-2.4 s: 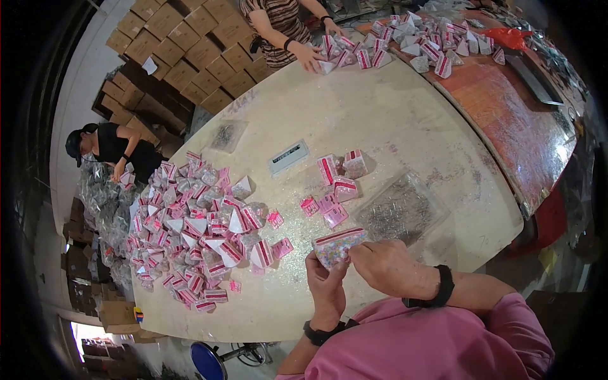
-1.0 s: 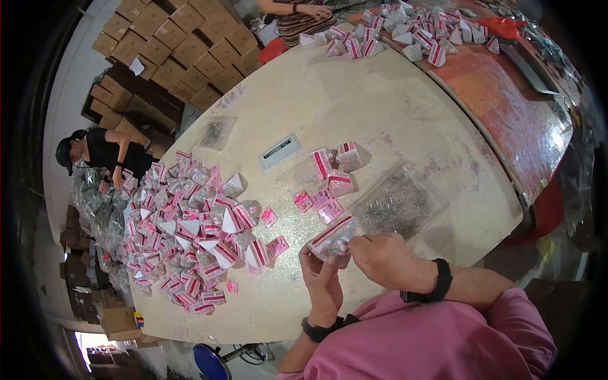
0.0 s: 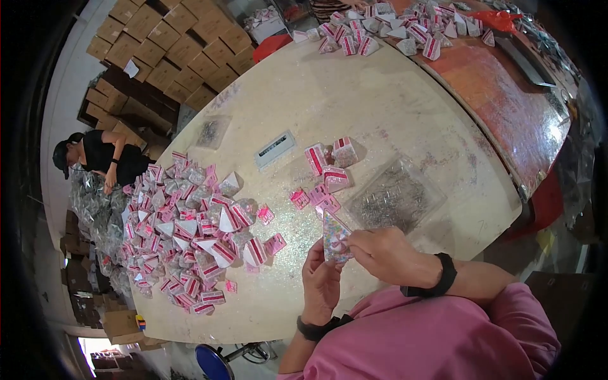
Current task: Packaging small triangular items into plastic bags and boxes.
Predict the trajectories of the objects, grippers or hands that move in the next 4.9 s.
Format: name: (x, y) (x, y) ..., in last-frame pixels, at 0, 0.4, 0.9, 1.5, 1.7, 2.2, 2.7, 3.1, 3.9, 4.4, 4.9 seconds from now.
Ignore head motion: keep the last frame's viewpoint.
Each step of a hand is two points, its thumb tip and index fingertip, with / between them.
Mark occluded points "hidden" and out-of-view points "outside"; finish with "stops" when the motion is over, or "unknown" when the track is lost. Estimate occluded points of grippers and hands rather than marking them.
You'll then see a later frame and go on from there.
pink-striped cake slice ornament: (335, 238) (337, 238) (333, 236) (333, 233) (332, 233) (334, 232) (343, 233) (341, 244) (222, 259) stops
small pink paper tag: (299, 199) (299, 199) (299, 199) (299, 199) (299, 199) (299, 199) (299, 199) (299, 199) (299, 199) (301, 202) (312, 241)
left hand: (333, 258)/(328, 237) (335, 258)/(330, 237) (338, 257)/(323, 236) (342, 256)/(321, 239) (342, 256)/(321, 241) (344, 256)/(322, 240) (350, 257)/(328, 240) (346, 266)/(329, 250) (285, 225)/(272, 215) (309, 211)/(295, 202) (315, 242)/(308, 237)
right hand: (354, 249)/(354, 245) (356, 252)/(358, 248) (358, 250)/(359, 246) (356, 247)/(360, 242) (356, 247)/(361, 243) (360, 246)/(363, 242) (362, 241)/(365, 232) (356, 250)/(358, 249) (366, 250)/(369, 253) (397, 218)/(398, 220) (393, 218)/(392, 213)

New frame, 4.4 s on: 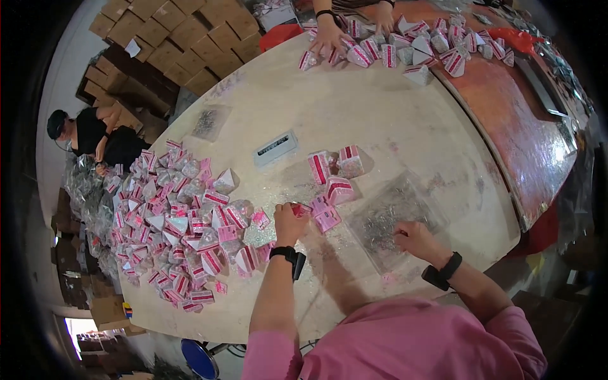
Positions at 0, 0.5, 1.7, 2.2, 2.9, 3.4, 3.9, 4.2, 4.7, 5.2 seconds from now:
small pink paper tag: (298, 209) (307, 252) (336, 294) (340, 294) (347, 284) (361, 277) (367, 274) (366, 275) (380, 304) (390, 304)
left hand: (305, 217)/(292, 206) (309, 250)/(302, 245) (324, 270)/(332, 274) (324, 272)/(333, 275) (331, 257)/(339, 260) (345, 258)/(347, 250) (344, 262)/(348, 260) (333, 267)/(337, 266) (355, 279)/(350, 254) (366, 295)/(358, 274)
right hand: (397, 236)/(397, 238) (392, 233)/(391, 228) (407, 218)/(406, 217) (405, 219)/(401, 216) (365, 255)/(365, 253) (355, 250)/(356, 247) (357, 252)/(358, 252) (360, 252)/(353, 248) (356, 272)/(355, 278) (363, 274)/(364, 280)

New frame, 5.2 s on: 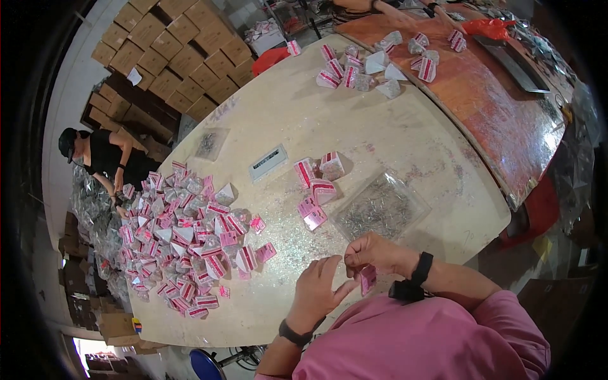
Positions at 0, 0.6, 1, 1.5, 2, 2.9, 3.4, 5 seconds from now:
pink-striped cake slice ornament: (324, 191) (324, 191) (324, 191) (324, 191) (324, 191) (304, 209) (295, 240) (286, 268)
small pink paper tag: (367, 279) (364, 277) (363, 272) (346, 262) hidden hidden hidden hidden
left hand: (351, 280)/(340, 259) (352, 277)/(334, 259) (344, 275)/(333, 262) (339, 271)/(340, 273) (341, 266)/(342, 272) (309, 222)/(293, 206) (302, 245)/(284, 233) (304, 271)/(286, 254)
right hand: (346, 260)/(348, 266) (346, 260)/(347, 266) (345, 259)/(349, 265) (346, 265)/(341, 259) (351, 272)/(350, 265) (379, 238)/(379, 236) (375, 243)/(376, 242) (333, 271)/(324, 267)

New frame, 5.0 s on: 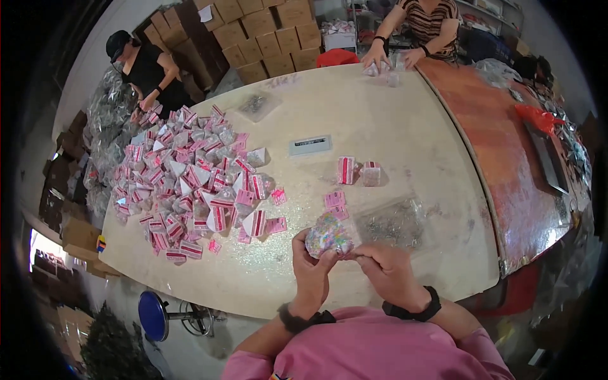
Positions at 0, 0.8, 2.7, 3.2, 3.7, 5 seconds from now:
pink-striped cake slice ornament: (328, 237) (325, 241) (269, 204) stops
left hand: (334, 249)/(317, 229) (336, 256)/(311, 233) (274, 287)/(278, 288) (289, 362)/(291, 360) (292, 345)/(296, 340) (334, 224)/(330, 219)

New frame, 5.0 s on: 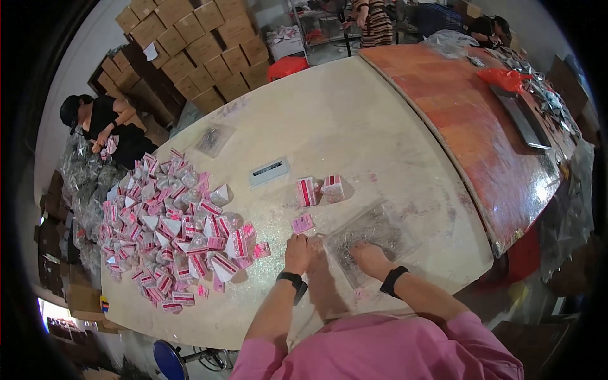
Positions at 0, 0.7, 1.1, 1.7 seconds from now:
small pink paper tag: (310, 243) (309, 261) (317, 269) (320, 265)
left hand: (310, 245)/(305, 241) (312, 257)/(316, 259) (302, 259)/(306, 252) (298, 254)/(321, 249)

